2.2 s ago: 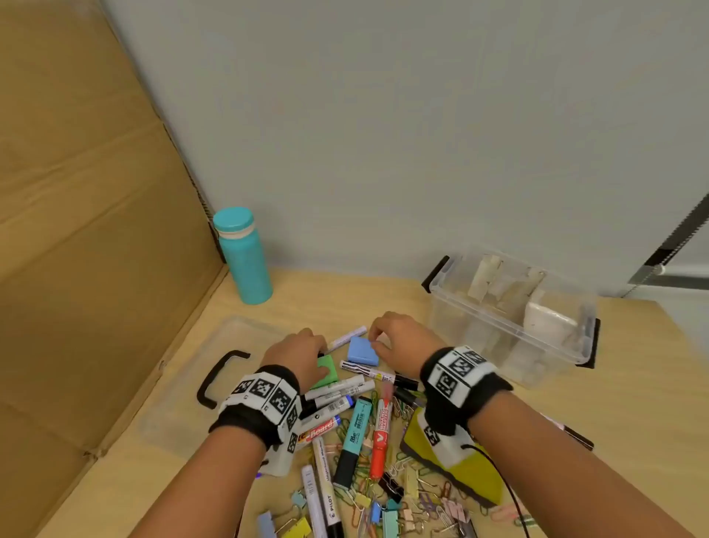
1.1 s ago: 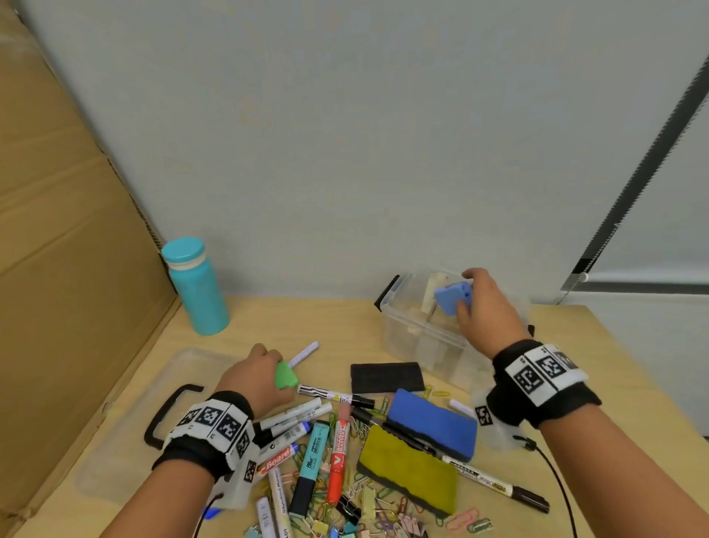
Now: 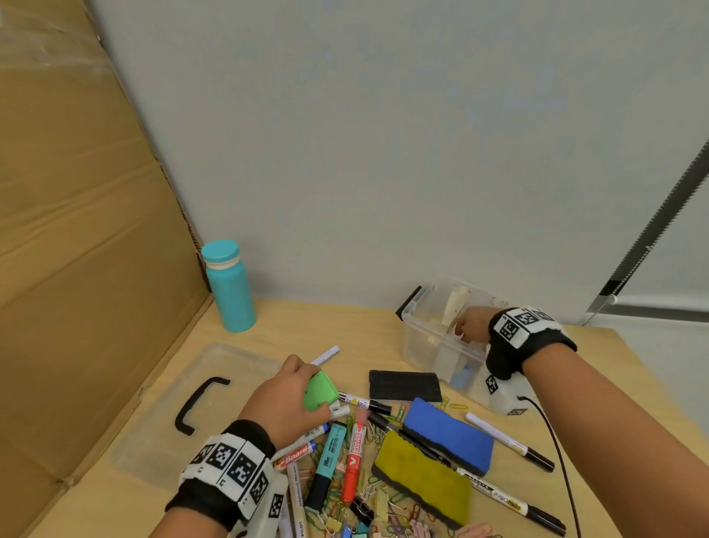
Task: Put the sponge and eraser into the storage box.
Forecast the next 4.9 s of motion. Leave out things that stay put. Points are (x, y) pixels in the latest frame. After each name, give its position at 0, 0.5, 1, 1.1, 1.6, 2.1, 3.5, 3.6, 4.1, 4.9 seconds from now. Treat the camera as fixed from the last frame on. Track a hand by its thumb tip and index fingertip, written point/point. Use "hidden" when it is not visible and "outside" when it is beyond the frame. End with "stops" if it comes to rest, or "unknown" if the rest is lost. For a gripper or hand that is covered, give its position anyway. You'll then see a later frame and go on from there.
small green eraser block: (320, 390) (447, 349) (471, 315) (463, 324) hidden hidden (471, 363) stops
blue and grey sponge: (449, 435) (449, 435) (449, 435) (449, 435) (449, 435) (449, 435) (469, 420) (484, 417) (482, 405) (432, 425)
yellow and grey sponge: (422, 478) (422, 478) (422, 478) (422, 478) (422, 478) (422, 478) (441, 491) (434, 480) (370, 401) (360, 373)
bunch of green, yellow and orange paper clips: hidden hidden hidden hidden hidden hidden hidden hidden (390, 413) (374, 373)
bunch of pink and white paper clips: hidden hidden hidden hidden hidden hidden hidden (476, 423) (475, 403) hidden
left hand: (333, 400)/(324, 364) (463, 360)/(450, 322) (440, 324)/(427, 301) (436, 328)/(424, 306) (434, 330)/(424, 305) (424, 316)/(421, 293) (417, 493)/(436, 452) (413, 491)/(430, 444) (382, 406)/(381, 386) (356, 363)/(376, 370)
right hand: (469, 343)/(459, 334) (466, 339)/(446, 344) (477, 316)/(470, 310) (474, 322)/(466, 317) (475, 357)/(466, 317) (484, 328)/(465, 318) (465, 424)/(459, 390) (485, 421)/(466, 391) (484, 374)/(455, 385) (423, 458)/(419, 400)

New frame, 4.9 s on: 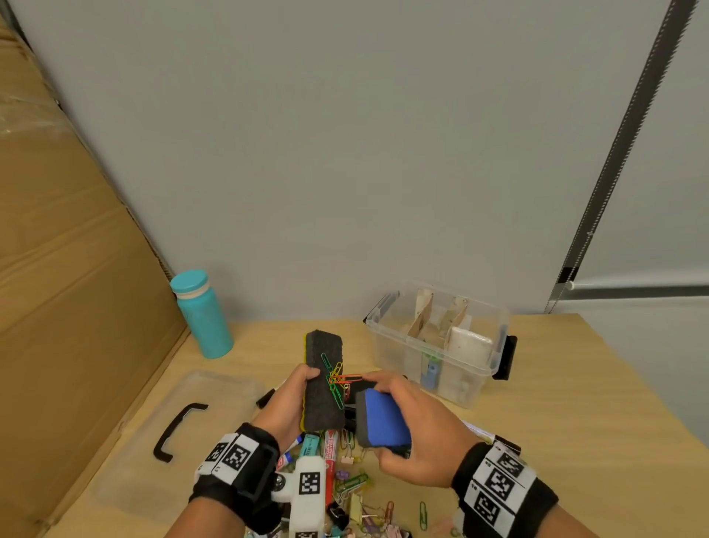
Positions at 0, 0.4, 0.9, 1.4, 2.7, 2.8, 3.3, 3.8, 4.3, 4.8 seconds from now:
blue and grey sponge: (383, 419) (361, 455) (358, 451) (355, 448) (358, 432) (365, 440) (395, 377) (369, 398) (337, 398) (324, 402)
yellow and grey sponge: (322, 380) (329, 394) (329, 398) (322, 397) (338, 385) (328, 383) (319, 403) (343, 409) (313, 410) (299, 412)
bunch of pink and white paper clips: hidden hidden hidden hidden hidden hidden (397, 396) (375, 391) (346, 389) (329, 389)
left hand: (317, 371)/(338, 376) (323, 389)/(346, 388) (325, 393)/(345, 393) (316, 392)/(338, 388) (329, 383)/(351, 381) (318, 376)/(340, 377) (320, 398)/(332, 398) (355, 400)/(362, 387) (330, 393)/(342, 385) (316, 394)/(329, 388)
right hand: (375, 451)/(369, 397) (362, 485)/(342, 426) (360, 480)/(350, 424) (362, 476)/(348, 423) (365, 459)/(355, 415) (373, 470)/(356, 423) (391, 377)/(379, 367) (381, 360)/(361, 371) (360, 395)/(358, 386) (395, 433)/(385, 430)

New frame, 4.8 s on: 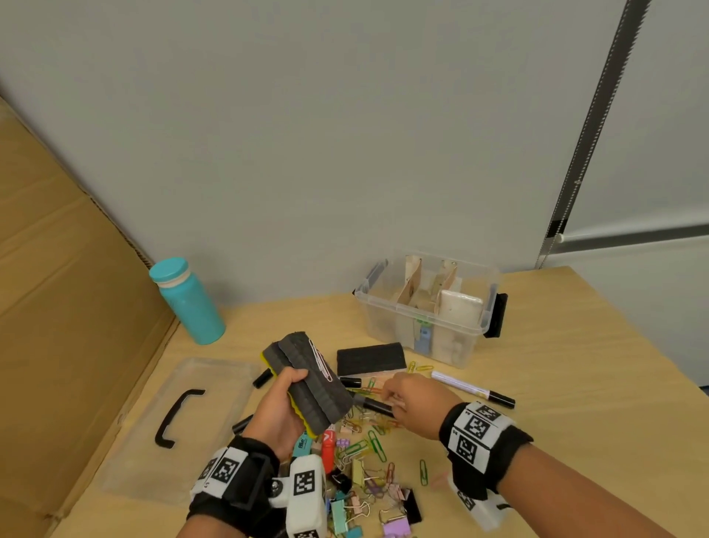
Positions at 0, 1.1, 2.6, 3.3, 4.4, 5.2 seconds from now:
blue and grey sponge: (317, 376) (345, 384) (274, 389) (290, 375) (309, 377) (362, 365)
yellow and grey sponge: (294, 388) (316, 395) (258, 408) (279, 394) (300, 397) (345, 374)
black whiteboard eraser with purple label: (371, 358) (371, 358) (351, 357) (419, 246) (424, 283) (413, 283)
bunch of pink and white paper clips: (321, 363) (342, 362) hidden hidden hidden hidden
left hand: (308, 369)/(321, 362) (334, 380)/(347, 372) (270, 388)/(278, 376) (293, 373)/(295, 357) (314, 377)/(308, 362) (372, 378)/(349, 340)
right hand: (390, 399)/(381, 397) (345, 373)/(342, 360) (375, 375)/(372, 347) (437, 240)/(437, 229) (444, 276)/(447, 269) (361, 353)/(345, 321)

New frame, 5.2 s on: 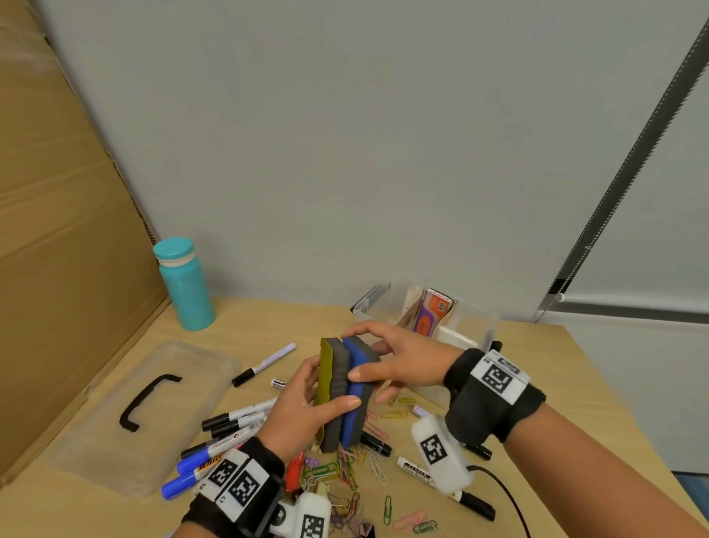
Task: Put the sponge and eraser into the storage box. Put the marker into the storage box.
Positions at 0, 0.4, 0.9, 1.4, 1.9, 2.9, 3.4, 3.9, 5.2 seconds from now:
blue and grey sponge: (357, 390) (432, 279) (431, 298) (422, 322) (421, 320) (411, 306) stops
yellow and grey sponge: (331, 393) (301, 390) (301, 393) (313, 405) (314, 415) (432, 285) (404, 320) (400, 334) (408, 330)
clear plastic storage box: (427, 329) (427, 329) (427, 329) (427, 329) (427, 329) (420, 345) (407, 345) stops
slim white marker with black cap: (264, 364) (264, 364) (264, 364) (264, 364) (264, 364) (264, 364) (264, 364) (264, 364) (278, 356)
slim white marker with black cap: (449, 430) (449, 430) (449, 430) (449, 430) (449, 430) (449, 430) (449, 430) (449, 430) (425, 435)
left hand: (358, 403)/(341, 358) (323, 390)/(312, 353) (324, 397)/(313, 358) (333, 402)/(320, 370) (332, 411)/(321, 377) (382, 344)/(380, 336) (374, 352)/(376, 344) (374, 351)/(376, 342) (256, 362)/(265, 350)
right hand: (353, 375)/(342, 339) (450, 271)/(433, 246) (450, 283)/(427, 269) (438, 297)/(438, 300) (438, 300)/(438, 288) (448, 277)/(442, 268) (418, 297)/(410, 291) (412, 308)/(408, 309) (436, 435)/(422, 411)

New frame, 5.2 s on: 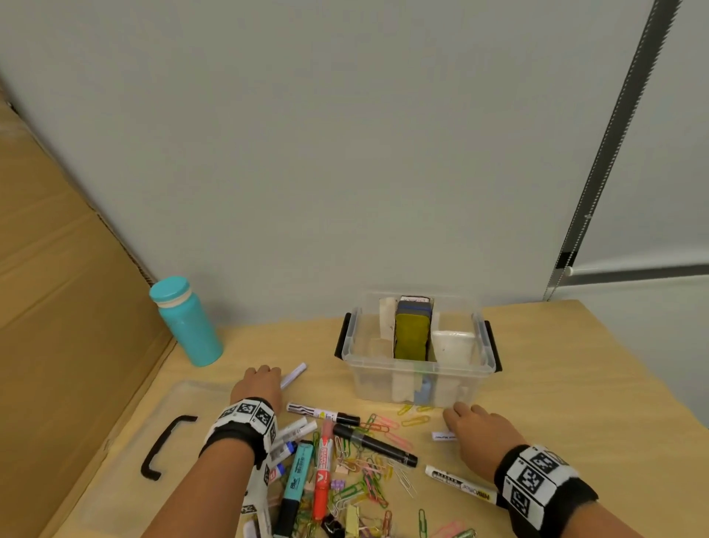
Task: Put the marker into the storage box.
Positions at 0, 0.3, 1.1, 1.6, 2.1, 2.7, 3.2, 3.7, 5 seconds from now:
slim white marker with black cap: (289, 378) (295, 376) (317, 388) (378, 347) hidden hidden hidden hidden hidden
slim white marker with black cap: (450, 437) (413, 369) (382, 360) (382, 360) (382, 360) (382, 360) hidden hidden hidden
white marker with black lettering and cap: (465, 486) (465, 486) (465, 486) (465, 493) (459, 488) (453, 419) hidden hidden hidden
black marker: (376, 445) (376, 445) (376, 445) (376, 445) (397, 455) (355, 410) (316, 432) (317, 371) hidden
left hand: (268, 389)/(276, 374) (287, 386)/(286, 374) (317, 408)/(334, 396) (353, 341)/(385, 308) (391, 449)/(404, 439) (359, 416)/(367, 391) (306, 435)/(319, 415) (314, 390)/(318, 359) (278, 434)/(277, 421)
right hand: (460, 436)/(443, 412) (407, 384)/(402, 370) (411, 392)/(400, 388) (462, 500)/(462, 487) (462, 492)/(448, 467) (438, 405)/(430, 379) (381, 332)/(373, 323) (457, 348)/(477, 320) (352, 413)/(337, 397)

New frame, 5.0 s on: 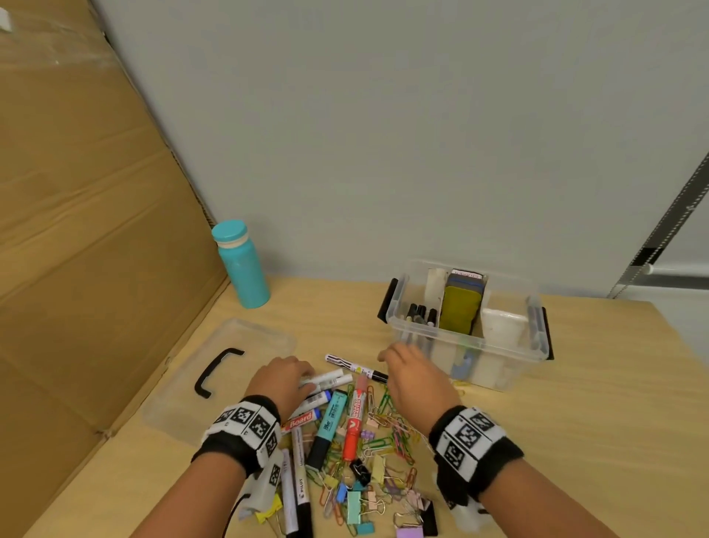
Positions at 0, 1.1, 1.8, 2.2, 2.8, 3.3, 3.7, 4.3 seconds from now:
black-capped marker with striped label: (357, 368) (432, 268) hidden hidden hidden hidden hidden hidden
white whiteboard marker with black cap: (320, 379) (329, 352) (341, 348) (338, 347) (338, 348) (356, 334) (387, 318) (417, 322)
white whiteboard marker with black cap: (329, 384) (323, 354) (332, 349) (327, 347) (328, 348) (341, 335) (349, 319) (333, 337)
left hand: (316, 380)/(316, 369) (325, 361)/(333, 347) (339, 358)/(348, 346) (336, 357)/(345, 343) (336, 357)/(347, 345) (356, 349)/(364, 335) (362, 338)/(372, 321) (340, 351)/(355, 338)
right hand: (390, 373)/(377, 357) (450, 265)/(452, 257) (416, 308)/(416, 312) (399, 316)/(417, 306) (414, 287)/(425, 300) (411, 297)/(397, 288) (393, 308)/(390, 302) (447, 304)/(416, 285)

